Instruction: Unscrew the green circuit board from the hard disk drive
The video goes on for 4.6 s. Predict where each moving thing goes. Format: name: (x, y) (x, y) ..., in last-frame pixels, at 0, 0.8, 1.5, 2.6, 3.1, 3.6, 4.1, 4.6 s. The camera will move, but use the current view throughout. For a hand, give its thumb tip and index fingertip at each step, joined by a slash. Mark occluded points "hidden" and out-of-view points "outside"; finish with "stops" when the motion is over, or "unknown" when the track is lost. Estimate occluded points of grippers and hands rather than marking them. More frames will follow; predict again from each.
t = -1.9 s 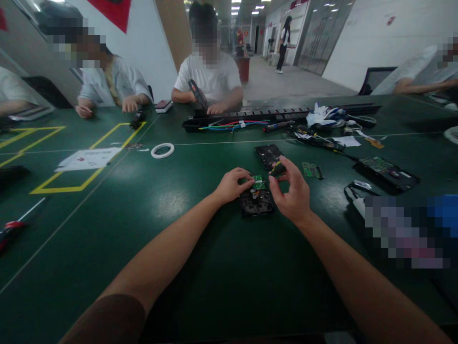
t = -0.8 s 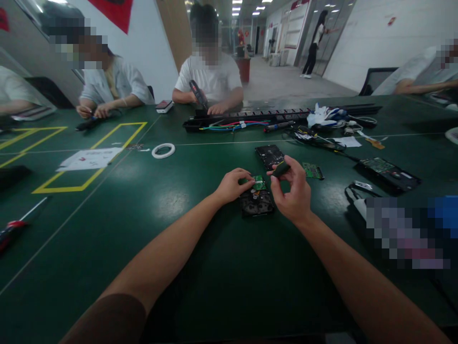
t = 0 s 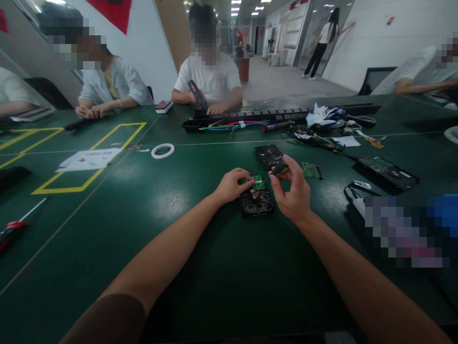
left hand: (253, 182)/(253, 182) (253, 182)/(253, 182) (253, 182)/(253, 182) (253, 182)/(254, 181) (253, 182)/(252, 170) (253, 181)/(250, 174) stops

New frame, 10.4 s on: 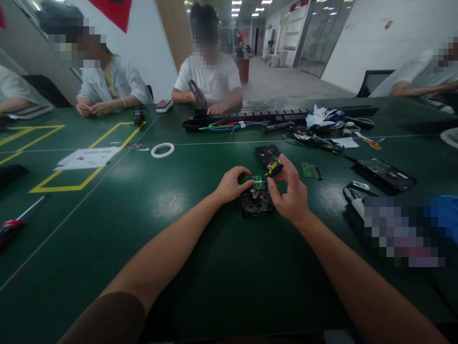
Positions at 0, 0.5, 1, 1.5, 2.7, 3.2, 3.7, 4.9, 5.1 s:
right hand: (271, 181)/(282, 155) (271, 180)/(276, 154) (276, 169)/(269, 154) (272, 164)/(271, 159) (271, 164)/(270, 155) (275, 161)/(274, 153) (274, 164)/(277, 153) (271, 170)/(274, 151) (272, 171)/(277, 151)

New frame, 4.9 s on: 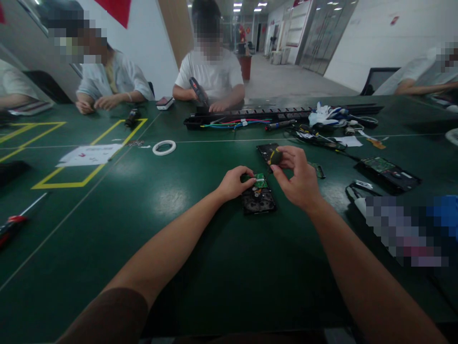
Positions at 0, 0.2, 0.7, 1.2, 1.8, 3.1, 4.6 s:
left hand: (254, 180)/(253, 176) (254, 180)/(253, 176) (254, 180)/(253, 177) (254, 180)/(253, 177) (254, 180)/(253, 177) (254, 179)/(253, 176) (243, 170)/(245, 168)

